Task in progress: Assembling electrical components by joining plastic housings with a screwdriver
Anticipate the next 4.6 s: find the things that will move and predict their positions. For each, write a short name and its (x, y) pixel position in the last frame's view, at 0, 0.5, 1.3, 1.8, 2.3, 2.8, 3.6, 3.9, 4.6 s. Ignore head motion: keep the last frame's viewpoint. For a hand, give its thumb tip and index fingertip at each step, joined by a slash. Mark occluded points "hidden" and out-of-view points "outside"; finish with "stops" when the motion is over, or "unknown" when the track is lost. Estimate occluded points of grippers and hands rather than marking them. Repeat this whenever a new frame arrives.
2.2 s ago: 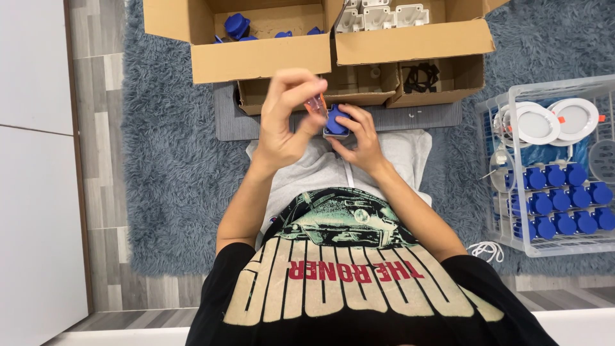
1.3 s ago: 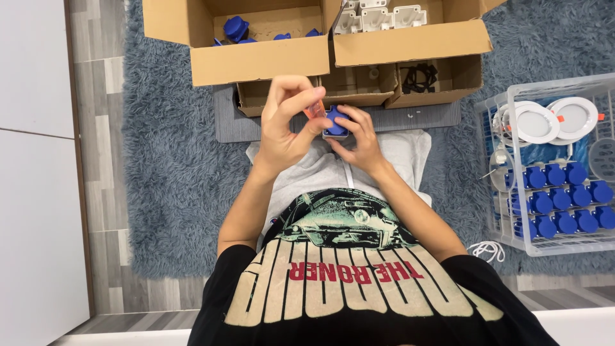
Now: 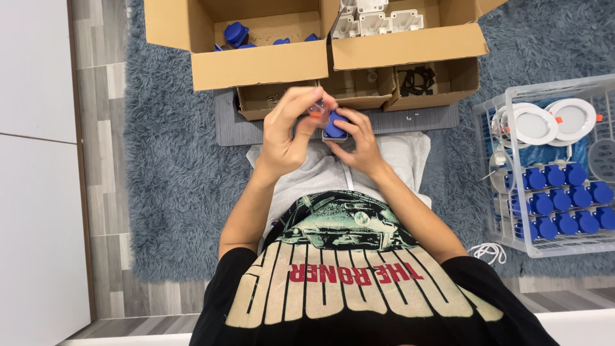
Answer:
orange-handled screwdriver: (318, 112) (318, 117) (321, 117) (322, 119) (324, 119) (324, 123) (241, 108) (238, 105) (260, 97)
left hand: (322, 120)/(328, 92) (317, 122)/(331, 98) (325, 125)/(332, 98) (332, 132)/(332, 99) (332, 129)/(332, 101) (325, 130)/(333, 104) (268, 110)/(196, 94) (254, 102)/(192, 94) (280, 98)/(237, 84)

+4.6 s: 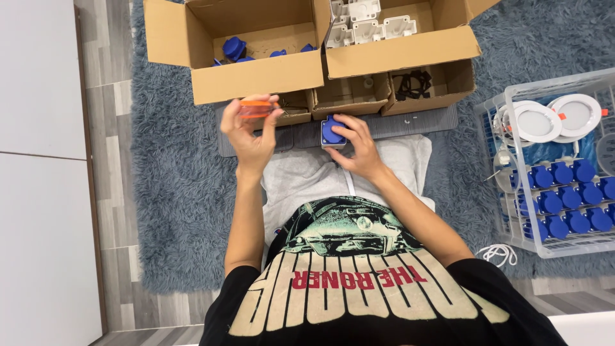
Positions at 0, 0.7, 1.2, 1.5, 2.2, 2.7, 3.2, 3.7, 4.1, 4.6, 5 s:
orange-handled screwdriver: (258, 108) (237, 144) (248, 147) (249, 148) (249, 149) (252, 148) (252, 146) (234, 148) (233, 148) (246, 144) (274, 134)
small metal screw: hidden (327, 140) (336, 149) (336, 149) (339, 147) (340, 150) (343, 151) (316, 146) (308, 148) stops
left hand: (278, 108)/(235, 96) (237, 140)/(157, 138) (257, 147)/(182, 137) (260, 149)/(183, 139) (260, 151)/(183, 141) (263, 149)/(188, 139) (261, 145)/(187, 138) (246, 146)/(170, 143) (248, 146)/(173, 137) (271, 147)/(204, 132) (301, 145)/(258, 121)
right hand: (325, 145)/(332, 126) (336, 148)/(338, 126) (343, 154)/(339, 140) (339, 153)/(338, 144) (345, 146)/(347, 141) (345, 150)/(349, 144) (345, 154)/(351, 150) (335, 146)/(330, 135) (335, 149)/(324, 132) (319, 152)/(330, 125) (320, 152)/(330, 125)

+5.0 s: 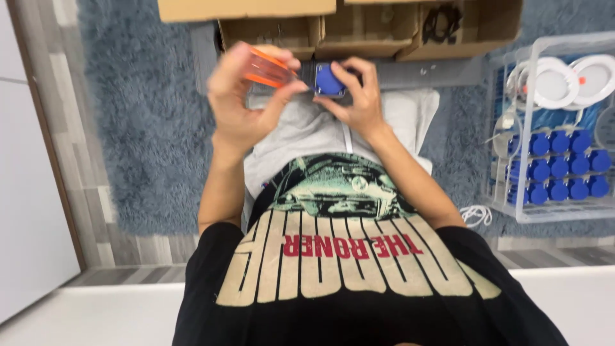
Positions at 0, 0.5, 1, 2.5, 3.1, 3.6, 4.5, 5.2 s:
orange-handled screwdriver: (270, 71) (311, 72) (313, 73) (321, 88) (317, 87) (317, 88) (320, 92) (319, 96)
left hand: (302, 88)/(251, 50) (326, 83)/(324, 49) (315, 80)/(331, 47) (335, 105)/(342, 64) (332, 102)/(340, 64) (335, 103)/(339, 66) (329, 108)/(337, 73) (328, 114)/(339, 81)

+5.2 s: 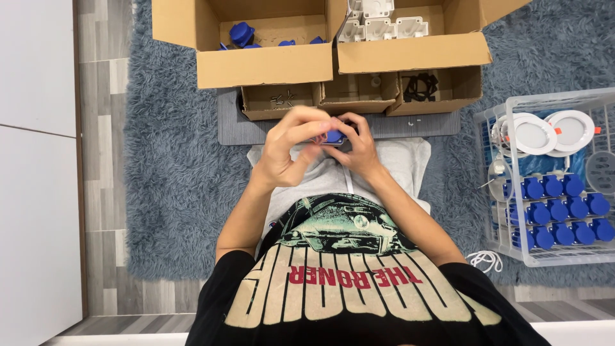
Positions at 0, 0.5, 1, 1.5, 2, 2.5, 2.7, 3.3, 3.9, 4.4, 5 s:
left hand: (326, 151)/(333, 126) (329, 152)/(331, 126) (329, 149)/(329, 123) (321, 145)/(329, 121) (312, 140)/(328, 120) (319, 144)/(328, 119) (326, 153)/(326, 122) (329, 148)/(325, 119) (325, 143)/(325, 117) (325, 144)/(325, 118) (319, 140)/(330, 121)

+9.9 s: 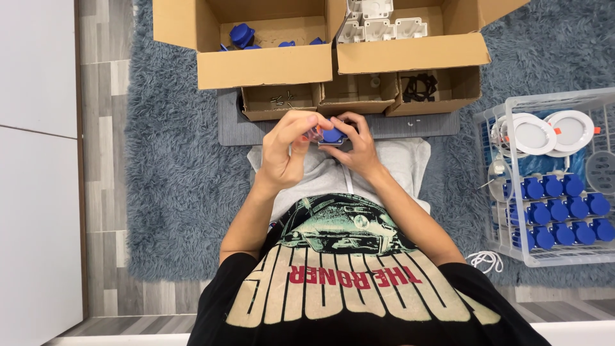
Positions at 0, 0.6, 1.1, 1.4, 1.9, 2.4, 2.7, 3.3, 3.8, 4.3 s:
orange-handled screwdriver: (312, 134) (311, 137) (310, 191) (312, 200) (321, 208) (322, 201) stops
white socket housing with blue cap: (332, 134) (332, 131) (330, 131) (329, 132) (349, 139) (329, 175) (322, 171) (329, 173) (329, 174) (337, 171)
left hand: (309, 139)/(321, 116) (320, 144)/(315, 116) (307, 186)/(323, 179) (312, 197)/(326, 196) (313, 227)/(326, 211) (314, 175)/(323, 152) (320, 180)/(320, 151) (323, 179)/(322, 146) (326, 187)/(326, 158) (327, 191)/(324, 151)
right hand: (320, 145)/(331, 118) (322, 143)/(331, 119) (320, 144)/(333, 115) (321, 145)/(333, 116) (342, 159)/(362, 120) (334, 190)/(331, 158) (328, 195)/(328, 150) (333, 187)/(334, 152) (331, 190)/(333, 149) (336, 183)/(336, 154)

